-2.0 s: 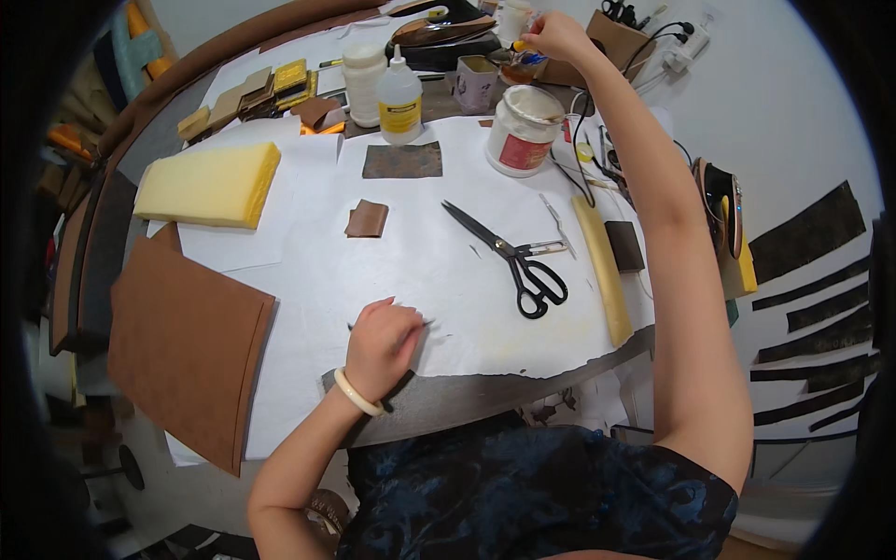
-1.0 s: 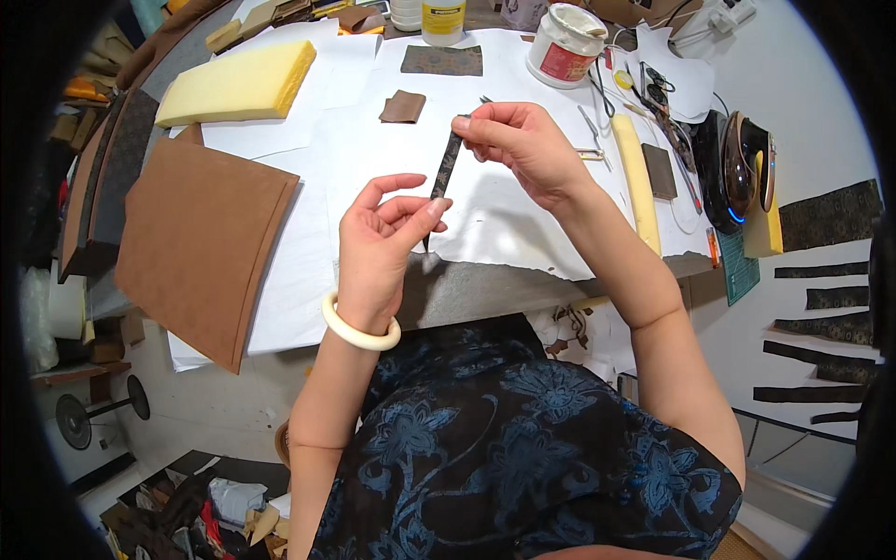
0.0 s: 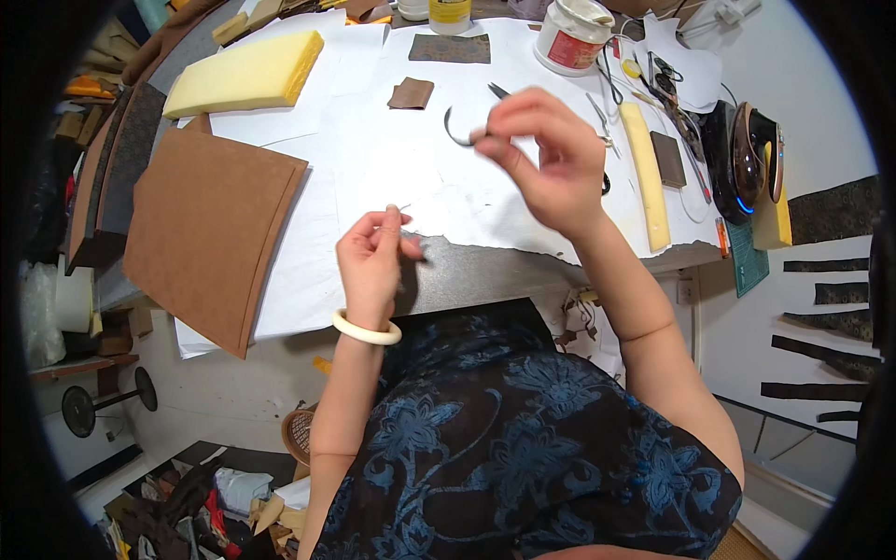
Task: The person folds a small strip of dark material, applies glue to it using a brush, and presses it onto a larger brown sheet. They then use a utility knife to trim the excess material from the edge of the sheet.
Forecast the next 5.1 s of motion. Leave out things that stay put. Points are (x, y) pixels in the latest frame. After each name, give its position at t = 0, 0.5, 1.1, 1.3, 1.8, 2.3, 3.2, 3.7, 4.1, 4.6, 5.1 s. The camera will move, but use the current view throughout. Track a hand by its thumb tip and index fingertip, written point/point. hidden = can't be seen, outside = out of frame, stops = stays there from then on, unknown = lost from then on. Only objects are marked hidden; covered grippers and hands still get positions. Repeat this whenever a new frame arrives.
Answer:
small dark patterned strip: (459, 139) (449, 213) (474, 196) (476, 196) (473, 193) (464, 189) (470, 231) (455, 195) (451, 168) (450, 152) (453, 150)
large black scissors: (498, 91) (498, 91) (498, 91) (498, 91) (498, 91) (498, 91) (498, 91) (558, 138) (562, 128) (554, 227) (545, 233)
left hand: (394, 207)/(410, 222) (442, 202)/(455, 200) (462, 219)/(473, 211) (471, 222)/(473, 215) (464, 222)/(466, 213) (458, 212)/(461, 209) (442, 191)/(486, 215) (452, 197)/(454, 199) (433, 173)/(443, 174) (433, 155)/(441, 163) (435, 150)/(445, 160)
right hand: (472, 149)/(480, 138) (474, 259)/(481, 244) (472, 201)/(488, 194) (474, 190)/(489, 186) (474, 178)/(499, 166) (458, 189)/(481, 175) (486, 229)/(491, 220) (565, 169)/(570, 149) (577, 174)/(583, 146) (574, 307)/(563, 269) (564, 309)/(555, 275)

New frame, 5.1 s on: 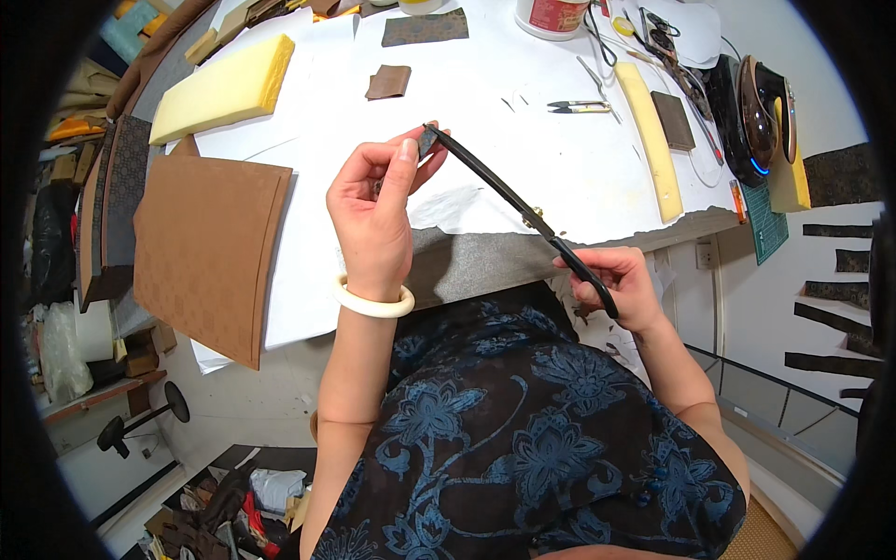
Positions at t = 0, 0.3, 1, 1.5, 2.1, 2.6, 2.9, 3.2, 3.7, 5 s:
small dark patterned strip: (424, 143) (427, 142) (413, 146) (418, 157) (403, 147) (356, 154) (347, 154) (364, 163) (384, 186) (422, 188)
large black scissors: (536, 221) (539, 222) (577, 158) (596, 157) stops
clear glue bottle with yellow label: (420, 6) (420, 6) (420, 6) (420, 6) (420, 6) outside outside outside (504, 107) (475, 131)
left hand: (403, 147)/(416, 154) (406, 144)/(418, 155) (397, 151)/(409, 158) (405, 165)/(416, 158) (391, 163)/(396, 167) (347, 175)/(356, 176) (335, 178)/(353, 180) (347, 184)/(371, 188) (370, 205)/(392, 208) (415, 189)/(425, 209)
right hand: (569, 296)/(557, 260) (567, 298)/(557, 260) (588, 212)/(602, 188) (456, 151)/(455, 143) (405, 126)/(408, 132) outside outside (529, 15)/outside (504, 161)/(532, 70) (462, 150)/(475, 117)

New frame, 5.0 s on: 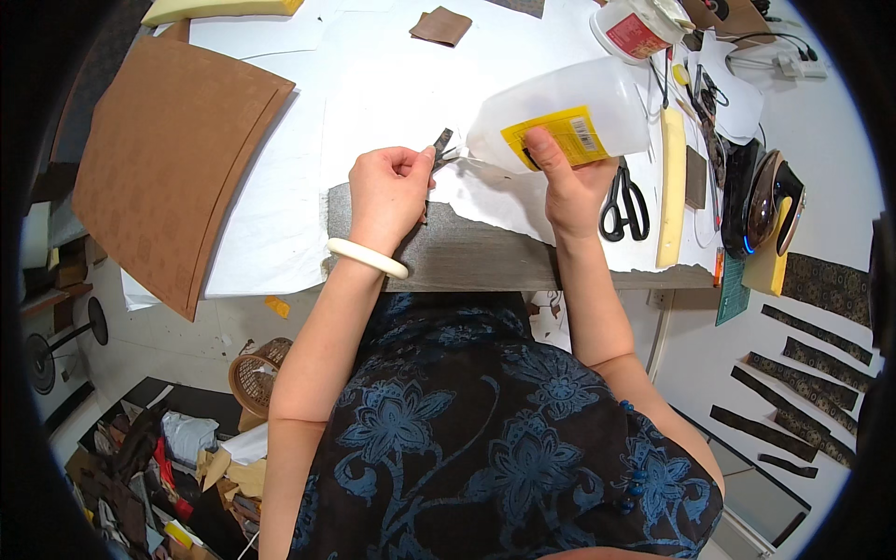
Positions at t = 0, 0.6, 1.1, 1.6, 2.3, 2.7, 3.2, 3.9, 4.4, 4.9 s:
small dark patterned strip: (440, 153) (440, 153) (439, 152) (437, 152) (433, 146) (427, 143) (383, 148) (331, 162) (338, 154) (350, 155)
clear glue bottle with yellow label: (553, 122) (555, 123) (569, 119) (585, 115) (598, 116) (620, 117) outside outside stops
left hand: (432, 151)/(434, 176) (431, 150)/(431, 177) (430, 150)/(430, 174) (423, 149)/(426, 169) (417, 147)/(422, 163) (409, 146)/(416, 162) (361, 156)/(374, 169) (329, 165)/(340, 176) (323, 161)/(334, 173) (329, 163)/(342, 177)
right hand: (526, 134)/(549, 106) (526, 133)/(548, 108) (536, 129)/(559, 106) (541, 127)/(560, 104) (543, 122)/(561, 103) (595, 113)/(601, 99) outside outside outside outside

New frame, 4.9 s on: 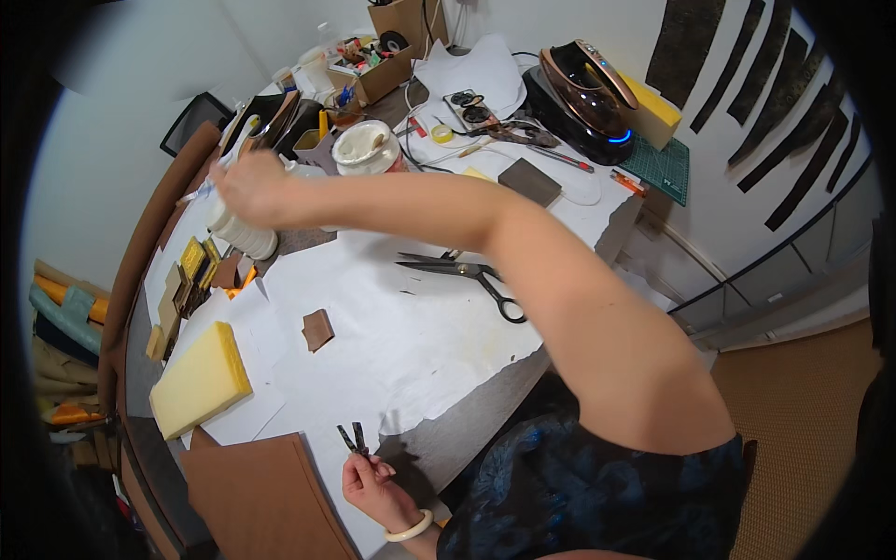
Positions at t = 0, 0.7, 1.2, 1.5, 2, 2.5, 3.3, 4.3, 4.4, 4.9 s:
small dark patterned strip: (356, 441) (384, 401) (454, 352) (517, 313) hidden hidden (569, 438) (396, 434) (399, 432) (359, 480)
thin blue paintbrush: (200, 190) (574, 214) (653, 314) (658, 310) (668, 299) (682, 284) (588, 288) (544, 339) (506, 353) (446, 336)
long white paper sheet: hidden hidden hidden hidden hidden (659, 295) (522, 371) (433, 405) stops
left hand: (350, 454)/(363, 454) (377, 407)/(392, 414) (455, 369)/(462, 369) (525, 326)/(522, 332) (518, 304)/(523, 313) (551, 331)/(555, 342) (546, 442)/(538, 445) (389, 437)/(387, 450) (389, 436)/(387, 449) (348, 487)/(349, 497)
right hand: (245, 190)/(243, 178) (590, 235)/(597, 214) (636, 311)/(650, 312) (606, 331)/(606, 341) (632, 332)/(634, 338) (677, 274)/(658, 296) (591, 224)/(516, 249) (537, 290)/(518, 342) (501, 304)/(483, 365) (448, 316)/(433, 341)

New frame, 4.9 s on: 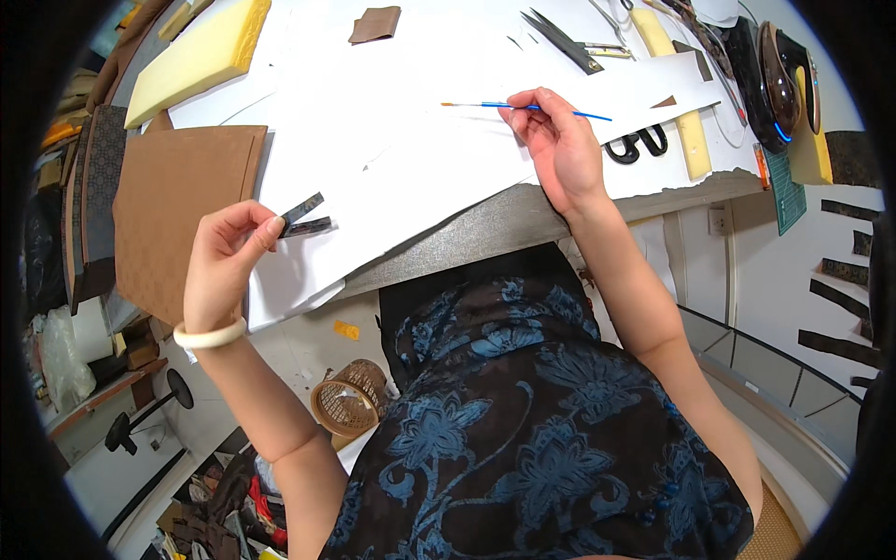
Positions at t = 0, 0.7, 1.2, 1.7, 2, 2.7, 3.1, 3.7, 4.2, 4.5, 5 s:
small dark patterned strip: (300, 220) (432, 168) (437, 170) (426, 172) (427, 174) (428, 174) (428, 173) (428, 173) (427, 173) (427, 172) (385, 155)
thin blue paintbrush: (526, 108) (530, 147) (517, 148) (516, 149) (520, 147) (544, 140) (522, 153) (519, 155) (535, 151) (522, 155) (557, 136)
left hand: (280, 224)/(274, 239) (416, 172)/(419, 191) (423, 174)/(423, 192) (414, 182)/(404, 198) (415, 183)/(405, 198) (416, 183)/(407, 199) (417, 183)/(408, 198) (416, 182)/(407, 199) (415, 182)/(406, 198) (414, 182)/(407, 197) (374, 171)/(374, 178)
right hand: (547, 88)/(508, 102) (521, 142)/(510, 144) (509, 141)/(501, 147) (503, 145)/(497, 149) (508, 145)/(501, 146) (527, 137)/(522, 145) (502, 151)/(496, 157) (503, 148)/(499, 155) (512, 151)/(507, 158) (508, 150)/(501, 156) (499, 138)/(525, 130)

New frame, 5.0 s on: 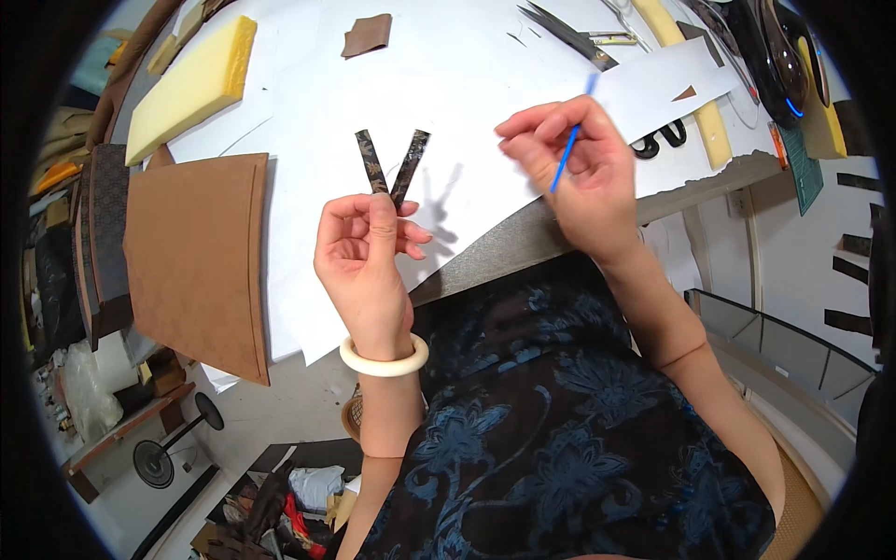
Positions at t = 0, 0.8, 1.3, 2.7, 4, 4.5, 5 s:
small dark patterned strip: (391, 178) (457, 179) (473, 184) (464, 181) (465, 184) (465, 186) (466, 200)
thin blue paintbrush: (571, 140) (534, 154) (545, 154) (534, 142) (537, 141) (549, 130) (555, 120)
left hand: (380, 197)/(382, 203) (454, 229)/(445, 228) (460, 227)/(428, 223) (456, 216)/(464, 211) (437, 224)/(450, 217) (442, 227)/(453, 229) (454, 242)/(462, 240)
right hand: (510, 149)/(536, 137) (463, 203)/(521, 185) (473, 192)/(525, 185) (469, 165)/(522, 170) (464, 175)/(520, 168) (470, 161)/(531, 164) (496, 141)/(554, 146)

